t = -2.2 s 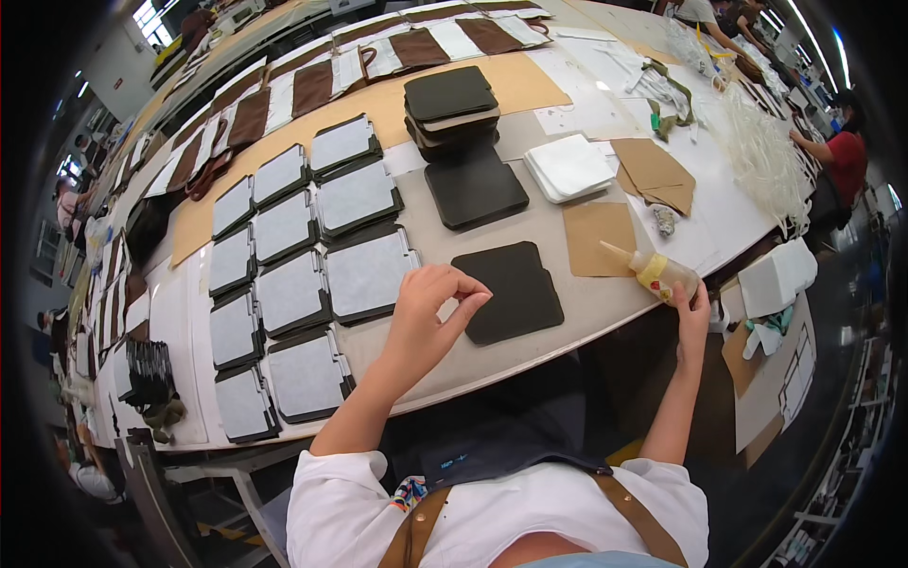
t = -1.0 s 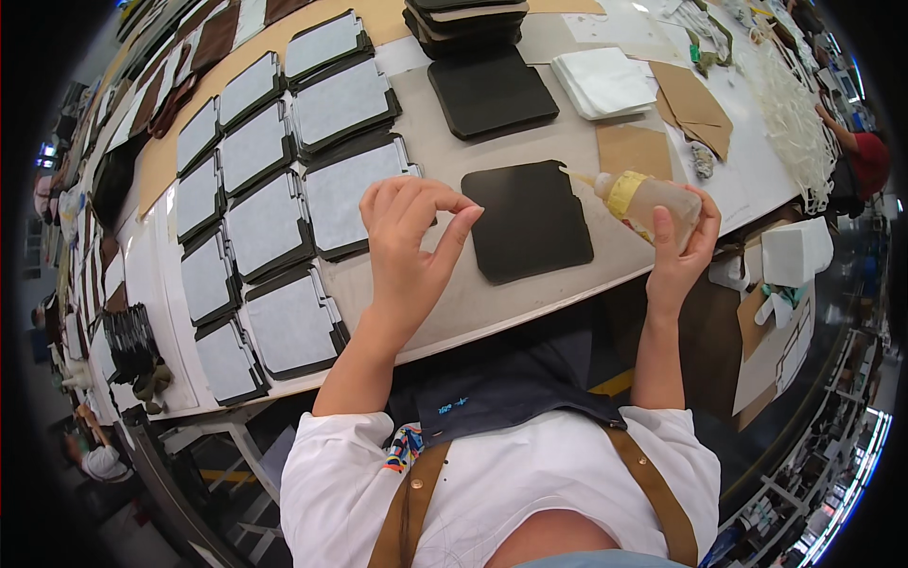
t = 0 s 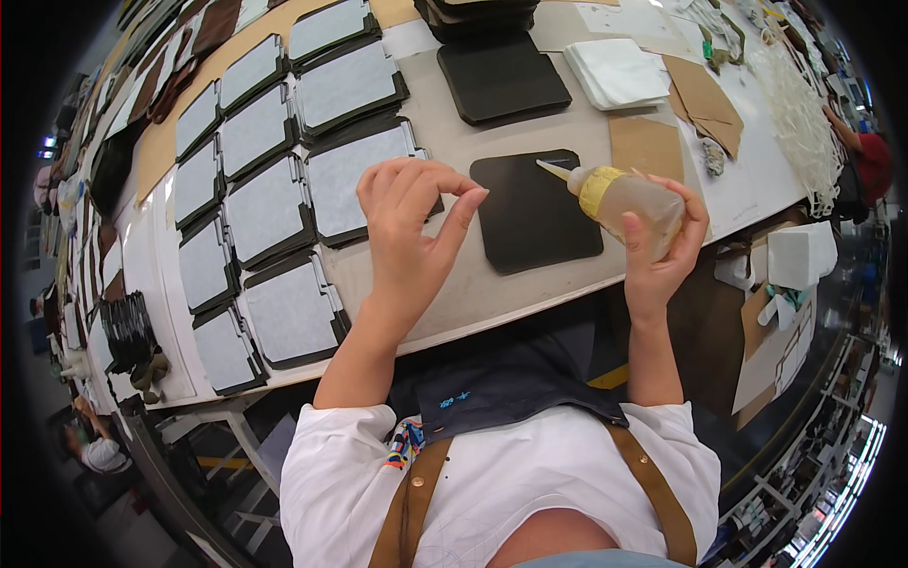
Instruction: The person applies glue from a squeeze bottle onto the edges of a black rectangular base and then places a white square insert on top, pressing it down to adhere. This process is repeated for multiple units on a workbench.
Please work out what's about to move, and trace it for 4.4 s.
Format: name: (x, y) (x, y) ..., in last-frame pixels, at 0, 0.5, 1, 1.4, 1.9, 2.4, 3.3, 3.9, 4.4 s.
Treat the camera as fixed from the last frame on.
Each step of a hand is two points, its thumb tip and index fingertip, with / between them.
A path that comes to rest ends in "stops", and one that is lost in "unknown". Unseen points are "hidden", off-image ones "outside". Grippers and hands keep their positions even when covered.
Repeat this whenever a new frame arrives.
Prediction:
glue squeeze bottle with yellow band: (624, 203) (545, 202) (539, 154) (539, 153) (550, 211) (668, 144) (670, 164) (683, 182) (686, 191)
left hand: (477, 195)/(465, 197) (469, 187)/(459, 190) (456, 177)/(443, 180) (455, 176)/(443, 179) (459, 176)/(447, 179) (454, 177)/(442, 182) stops
right hand: (623, 212)/(671, 182) (554, 216)/(608, 164) (581, 160)/(603, 91) (577, 158)/(589, 93) (601, 212)/(594, 132) (709, 139)/(700, 108) (693, 168)/(696, 120) (702, 190)/(707, 135) (699, 200)/(698, 137)

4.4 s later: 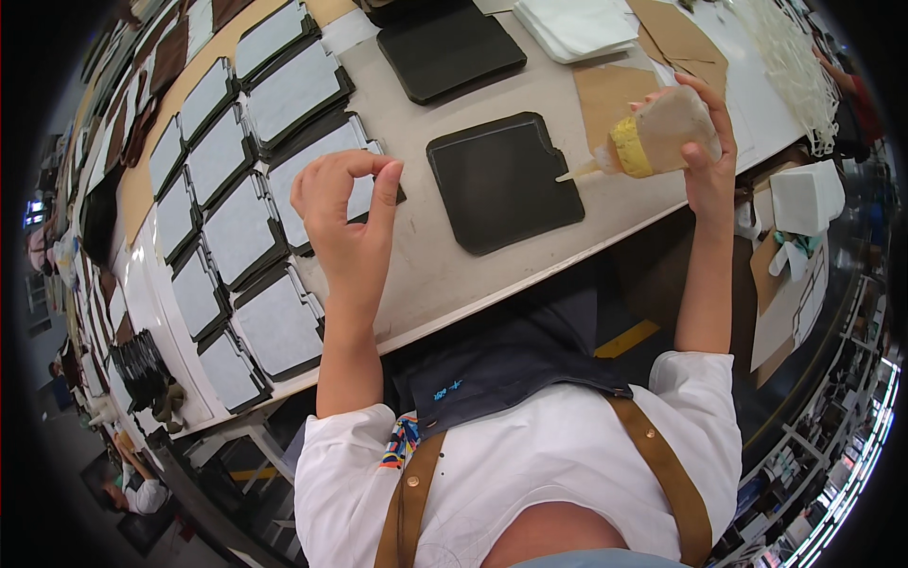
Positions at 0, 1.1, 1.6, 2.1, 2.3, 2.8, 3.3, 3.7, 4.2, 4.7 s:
glue squeeze bottle with yellow band: (657, 139) (657, 264) (600, 277) (692, 190) (694, 172) stops
white square insert sheet: hidden hidden hidden hidden hidden (577, 17) (717, 17) (563, 170) (531, 232) (505, 175)
left hand: (399, 169)/(386, 173) (397, 166)/(383, 172) (404, 164)/(389, 169) (399, 165)/(387, 170) (404, 166)/(392, 171) (432, 167)/(418, 171) (547, 167)/(540, 113) (507, 172)/(539, 155) (479, 205)/(494, 196) (462, 205)/(429, 156)
right hand: (683, 147)/(674, 77) (665, 296)/(723, 252) (589, 329)/(674, 263) (735, 230)/(724, 187) (730, 186)/(742, 177) (573, 48)/(581, 50) (711, 9)/(713, 9) (561, 255)/(572, 227) (568, 202)/(564, 196) (549, 166)/(554, 167)

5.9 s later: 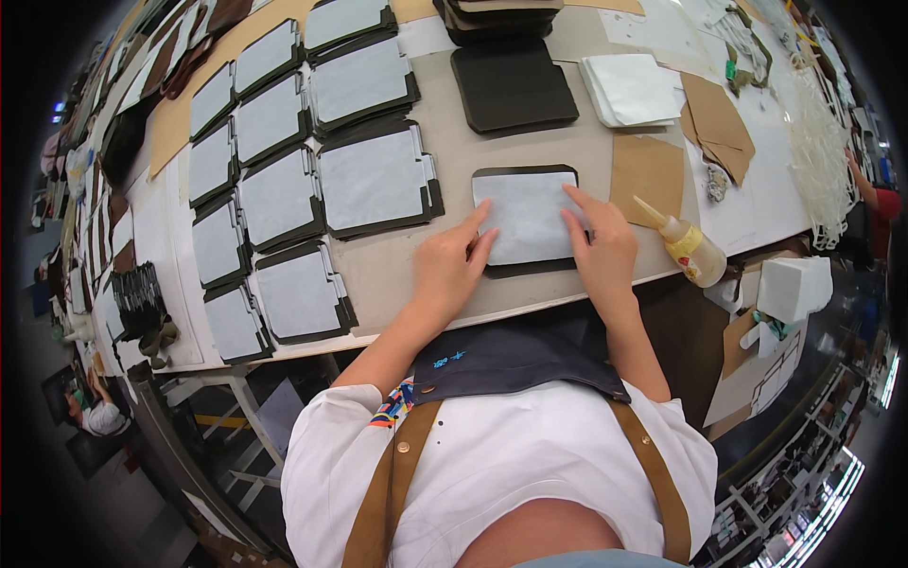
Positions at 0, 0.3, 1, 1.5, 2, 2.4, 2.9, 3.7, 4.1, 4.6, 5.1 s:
glue squeeze bottle with yellow band: (690, 250) (690, 250) (690, 250) (690, 250) (690, 250) (690, 250) (690, 250) (690, 250) (690, 250) (687, 247) (671, 230)
black rectangular base panel: (528, 220) (528, 220) (528, 220) (528, 220) (528, 220) (528, 220) (527, 224) (346, 129) (283, 109) (268, 121) (268, 121)
white square insert sheet: (526, 217) (524, 217) (527, 217) (527, 217) (527, 217) (527, 217) (522, 220) (347, 130) (282, 108) (267, 120) (267, 120)
left hand: (492, 235)/(488, 202) (490, 236)/(485, 204) (475, 235)/(472, 194) (506, 268)/(490, 196) (482, 281)/(474, 218) (488, 255)/(479, 204) (484, 216)/(460, 167) (306, 121)/(305, 118) (235, 116)/(223, 113) (344, 123)/(351, 106) (422, 140)/(433, 128)
right hand: (568, 214)/(571, 192) (567, 215)/(568, 197) (575, 221)/(587, 182) (540, 273)/(572, 196) (580, 242)/(584, 205) (524, 179)/(517, 160) (518, 178)/(513, 162) (590, 209)/(597, 184) (643, 226)/(656, 202) (703, 256)/(718, 237) (686, 243)/(719, 220)

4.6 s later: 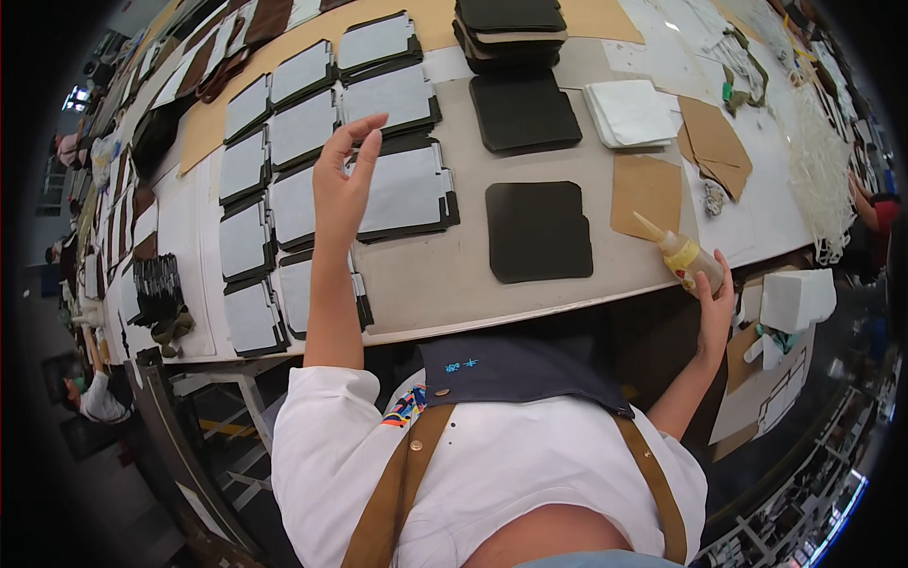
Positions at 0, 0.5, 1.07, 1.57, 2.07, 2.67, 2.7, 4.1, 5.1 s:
glue squeeze bottle with yellow band: (688, 261) (668, 239) (646, 240) (643, 241) (610, 236) (569, 208) (570, 199) (674, 188) (658, 198)
left hand: (376, 134)/(382, 121) (443, 154)/(453, 145) stops
right hand: (703, 269)/(718, 252) (683, 251)/(714, 231) (651, 248)/(692, 235) (644, 249)/(687, 235) (603, 248)/(655, 225) (572, 225)/(619, 177) (579, 218)/(623, 167) (711, 198)/(688, 162) (675, 203)/(693, 161)

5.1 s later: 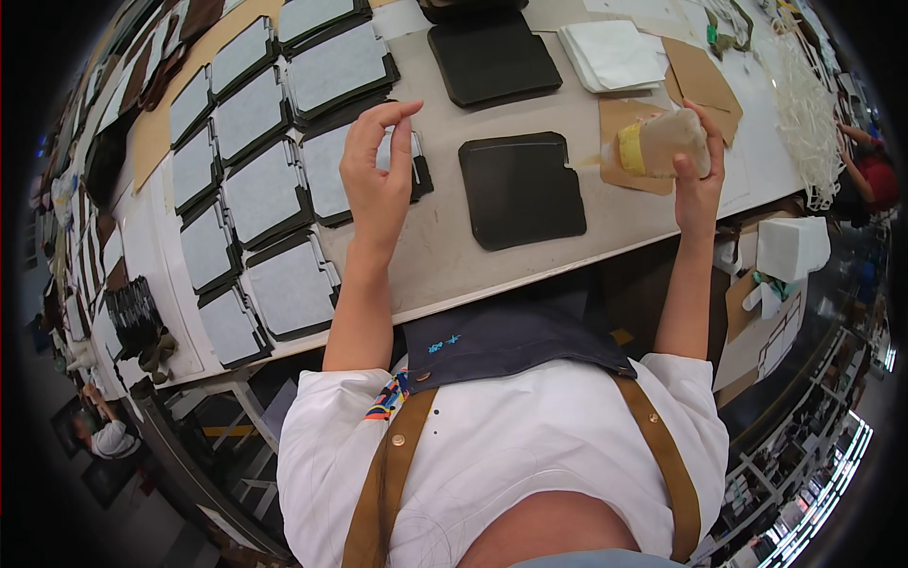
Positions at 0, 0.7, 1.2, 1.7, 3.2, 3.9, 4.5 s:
glue squeeze bottle with yellow band: (654, 148) (664, 170) (665, 186) (667, 202) (558, 292) (649, 256) (693, 200)
right hand: (673, 152)/(687, 107) (681, 182)/(697, 128) unknown

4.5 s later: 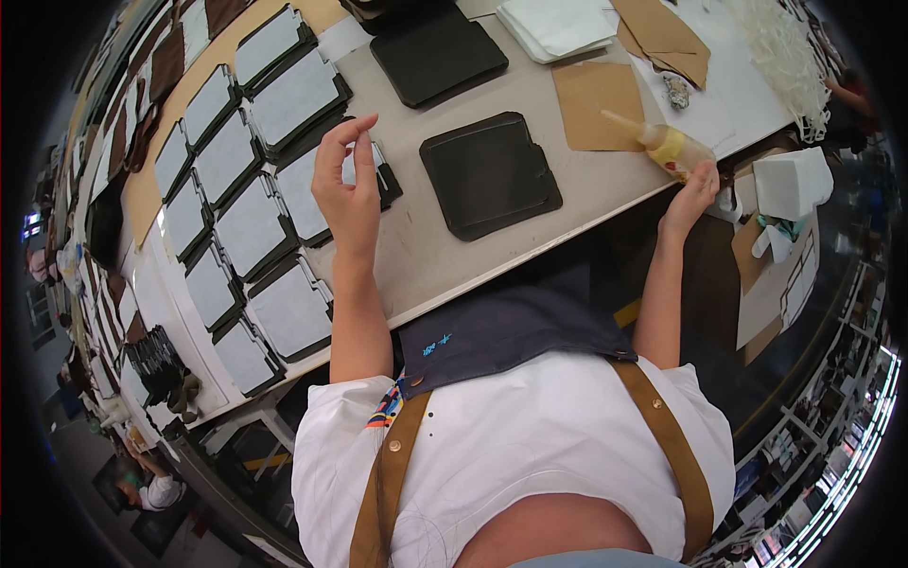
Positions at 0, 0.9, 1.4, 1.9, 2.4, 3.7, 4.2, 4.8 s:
white square insert sheet: hidden (556, 15) (542, 19) (697, 11) (484, 98) (491, 173) stops
left hand: (365, 136)/(372, 120) (392, 139)/(399, 126) (506, 96)/(516, 77) (580, 54)/(564, 30) (446, 93)/(480, 90) (460, 196)/(448, 164) stops
right hand: (708, 162)/(709, 161) (541, 46)/(549, 47) (546, 31)/(554, 32) (706, 2)/(699, 6) (561, 138)/(593, 85) (523, 156)/(536, 155) (527, 156)/(539, 150) (528, 161)/(525, 143)

